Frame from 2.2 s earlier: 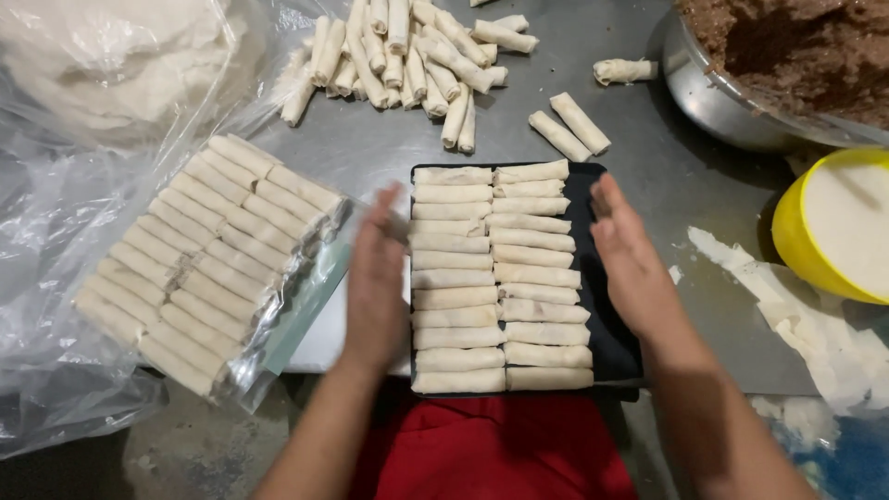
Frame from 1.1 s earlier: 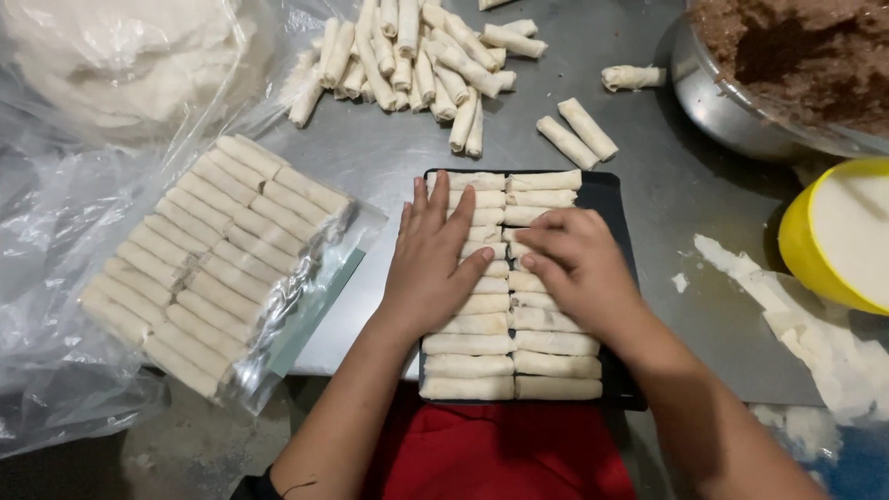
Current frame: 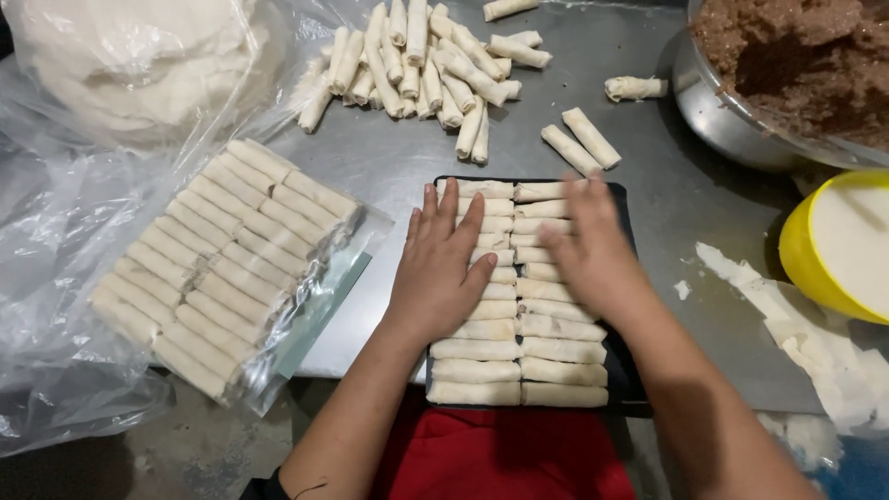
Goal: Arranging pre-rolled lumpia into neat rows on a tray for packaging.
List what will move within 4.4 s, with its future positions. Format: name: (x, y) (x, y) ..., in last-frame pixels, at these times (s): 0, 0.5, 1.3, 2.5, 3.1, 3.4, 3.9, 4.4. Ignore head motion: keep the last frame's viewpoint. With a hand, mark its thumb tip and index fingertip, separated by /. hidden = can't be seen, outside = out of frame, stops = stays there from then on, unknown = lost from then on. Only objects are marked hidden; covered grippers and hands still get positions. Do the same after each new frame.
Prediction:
lumpia roll: (571, 151) (571, 151) (555, 164) (484, 218) (478, 211) stops
lumpia roll: (590, 137) (590, 137) (585, 130) (486, 191) stops
lumpia roll: hidden hidden hidden (483, 83) (465, 92) (477, 228) stops
lumpia roll: (469, 128) (469, 128) (469, 128) (469, 128) (469, 128) (469, 128) (474, 132) (476, 247)
left hand: (494, 255)/(480, 199) (449, 198)/(423, 157) (462, 214)/(462, 156) (450, 240)/(466, 152) (456, 225)/(475, 175) (481, 262)/(474, 161) (481, 247)/(476, 173) (486, 285)/(468, 158)
right hand: (538, 236)/(553, 187) (561, 216)/(582, 171) (557, 157)/(560, 147) (509, 224)/(514, 200) (485, 111)/(496, 103) (502, 254)/(513, 232) (496, 131)/(475, 130) (505, 262)/(509, 251)

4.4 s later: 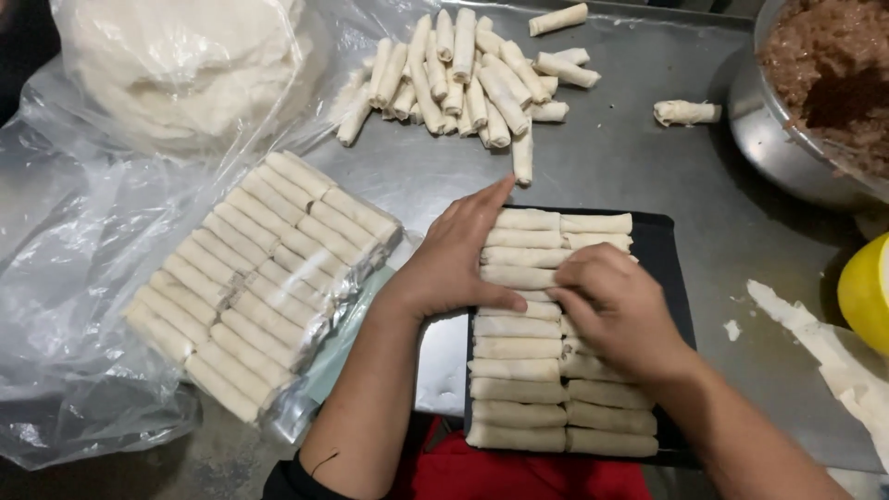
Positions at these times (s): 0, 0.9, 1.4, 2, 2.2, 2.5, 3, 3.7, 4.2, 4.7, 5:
lumpia roll: (522, 154) (520, 293) (525, 290) (525, 290) (525, 290) (525, 290) (525, 290) (525, 290) (525, 290) (525, 290) hidden
lumpia roll: (511, 108) (511, 108) (506, 109) (523, 313) stops
lumpia roll: hidden hidden hidden hidden hidden hidden (528, 86) (590, 150) (516, 333) (539, 334) (539, 334)
lumpia roll: hidden hidden hidden (508, 81) (508, 81) (508, 81) (508, 81) (508, 81) (508, 81) (508, 81) (539, 176)
left hand: (527, 318)/(512, 183) (535, 336)/(527, 195) (531, 310)/(525, 204) (528, 350)/(529, 204) (523, 333)/(530, 215) (524, 335)/(530, 214) (533, 335)/(538, 212) (528, 337)/(532, 212) (478, 266)/(477, 194) (525, 281)/(479, 176) (525, 353)/(537, 236)
right hand: (546, 293)/(550, 282) (549, 308)/(555, 294) (497, 123)/(511, 103) (551, 328)/(562, 324) (569, 270)/(562, 266) (564, 59)/(573, 17) (536, 33)/(547, 49) (595, 185)/(600, 160) (543, 345)/(550, 329) (567, 286)/(589, 220) (559, 192)/(564, 186)

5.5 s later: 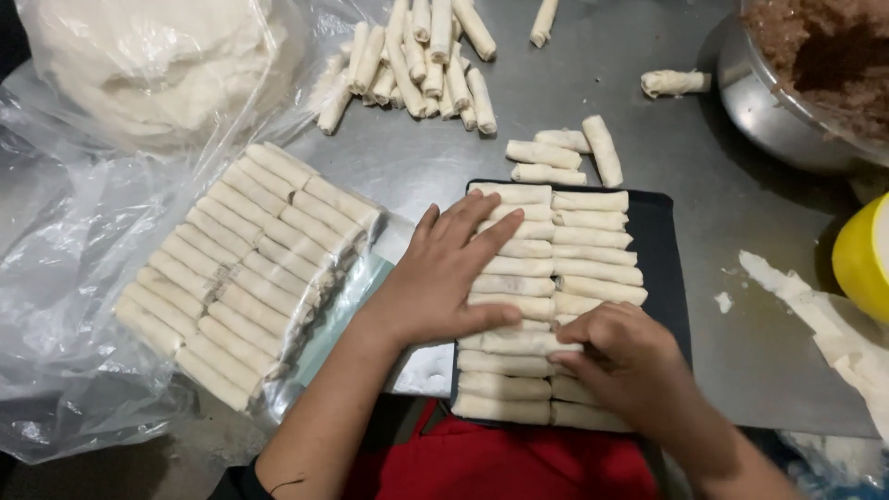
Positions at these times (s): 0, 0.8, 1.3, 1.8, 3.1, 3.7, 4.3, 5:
black tray: (571, 303) (571, 303) (571, 303) (584, 323) (595, 304) stops
lumpia roll: (528, 342) (513, 322) (513, 322) hidden hidden hidden hidden hidden
lumpia roll: (601, 150) (595, 149) (507, 342) (535, 356) hidden hidden hidden hidden
lumpia roll: (543, 154) (543, 154) (543, 154) (540, 154) (529, 380) (540, 372) (540, 372) hidden
lumpia roll: (549, 175) (549, 175) (549, 175) (549, 175) (549, 175) (644, 153) (540, 399) (554, 375)
left hand: (519, 321)/(520, 219) (524, 330)/(535, 238) (521, 374)/(542, 246) (546, 400)/(541, 272) (533, 341)/(551, 257) (546, 383)/(556, 279) (547, 424)/(568, 289) (535, 434)/(567, 297)
right hand: (551, 358)/(559, 341) (600, 172)/(616, 170) (527, 352)/(540, 342) (555, 182)/(555, 168) (561, 396)/(559, 391) (657, 172)/(655, 159) (554, 385)/(560, 394) (591, 153)/(589, 161)

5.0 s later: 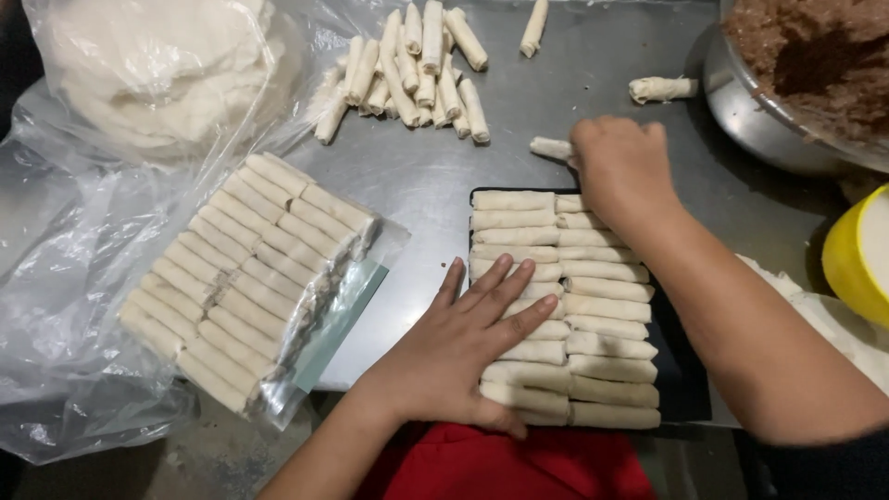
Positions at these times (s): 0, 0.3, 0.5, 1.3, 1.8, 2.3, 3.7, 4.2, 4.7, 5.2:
black tray: (583, 303) (590, 295) (531, 259) stops
lumpia roll: (558, 150) (560, 369) (549, 391) (542, 386) (542, 386) hidden hidden hidden hidden hidden
lumpia roll: hidden hidden hidden (477, 117) (477, 117) (477, 117) (477, 117) (467, 137) (467, 158) (494, 153)
lumpia roll: hidden hidden hidden hidden hidden hidden (520, 92) (541, 104) (563, 116) (557, 120)
left hand: (527, 434)/(556, 299) (542, 377)/(565, 285) (557, 380)/(575, 276) (461, 315)/(465, 225) (570, 401)/(577, 283) (578, 373)/(576, 284) (551, 344)/(511, 226) (432, 134)/(428, 92) (442, 143)/(455, 122) (482, 158)/(500, 136)
right hand: (583, 158)/(580, 166) (594, 360)/(609, 334) (578, 410)/(584, 403) (557, 372)/(583, 279) (648, 329)/(630, 276) (608, 289)/(593, 246) (550, 113)/(534, 93) (510, 131)/(501, 122) (490, 157)/(479, 147) (586, 135)/(577, 115)

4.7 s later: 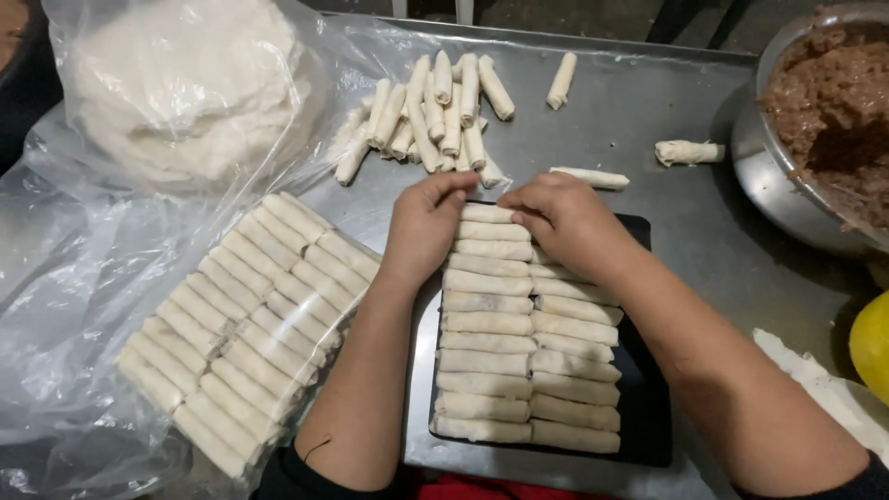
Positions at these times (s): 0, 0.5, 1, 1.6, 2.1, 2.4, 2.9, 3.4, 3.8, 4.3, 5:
lumpia roll: (563, 81) (563, 81) (563, 81) (563, 81) (563, 81) (563, 81) (563, 81) (539, 79) (527, 96) (631, 247) (566, 257)
lumpia roll: (489, 212) (517, 209) hidden hidden hidden hidden hidden hidden hidden hidden hidden
lumpia roll: (589, 178) (580, 176) (573, 221) (573, 209) (569, 224) (568, 242) (562, 222) (574, 216) stops
lumpia roll: (496, 87) (496, 87) (496, 87) (496, 87) (496, 87) (496, 87) (496, 87) (496, 87) (498, 94) (571, 237) (568, 234)
left hand: (462, 192)/(476, 171) (504, 215)/(523, 191) (513, 211)/(535, 191) (519, 220)/(538, 198) (524, 219)/(534, 196) (523, 219)/(535, 196) (538, 216)/(547, 206) (533, 221)/(544, 212) (532, 219)/(543, 214) (539, 218)/(549, 205) (558, 265)/(556, 207)
right hand: (511, 212)/(501, 200) (607, 192)/(599, 170) (601, 237)/(595, 215) (598, 237)/(612, 221) (594, 232)/(589, 204) (594, 256)/(593, 233) (572, 228)/(572, 214) (543, 77)/(536, 71) (501, 126)/(509, 121) (597, 255)/(602, 237) (579, 261)/(586, 251)

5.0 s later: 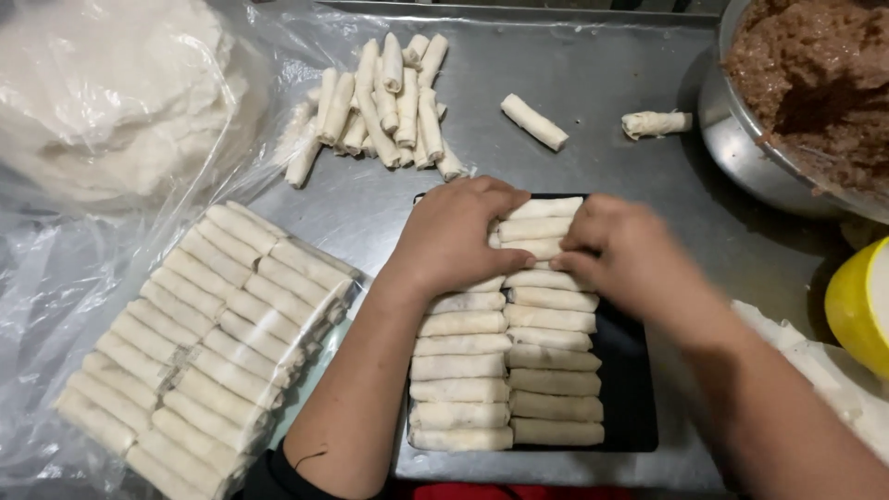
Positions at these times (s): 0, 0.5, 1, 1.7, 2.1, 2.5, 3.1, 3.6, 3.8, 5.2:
lumpia roll: (533, 122) (454, 72) (626, 248) (550, 289) stops
lumpia roll: (431, 125) (431, 125) (566, 274) (551, 264) stops
bunch of lumpia rolls: hidden hidden (403, 105) (403, 105) (403, 105) (403, 105) (403, 105) (514, 95) (564, 126) (572, 129)
left hand: (534, 260)/(527, 197) (530, 256)/(527, 196) (528, 253)/(533, 195) (551, 278)/(533, 188) (544, 247)/(532, 195) (548, 272)/(538, 200) (545, 295)/(532, 202) (545, 291)/(535, 191) (546, 291)/(537, 193) (558, 325)/(544, 209)
right hand: (557, 251)/(563, 241) (443, 121)/(452, 85) (594, 282)/(600, 265) (576, 299)/(578, 276) (580, 311)/(602, 266) (584, 291)/(588, 278) (422, 149)/(415, 92) (498, 110)/(469, 59) (574, 134)/(551, 97) (597, 184)/(605, 165)

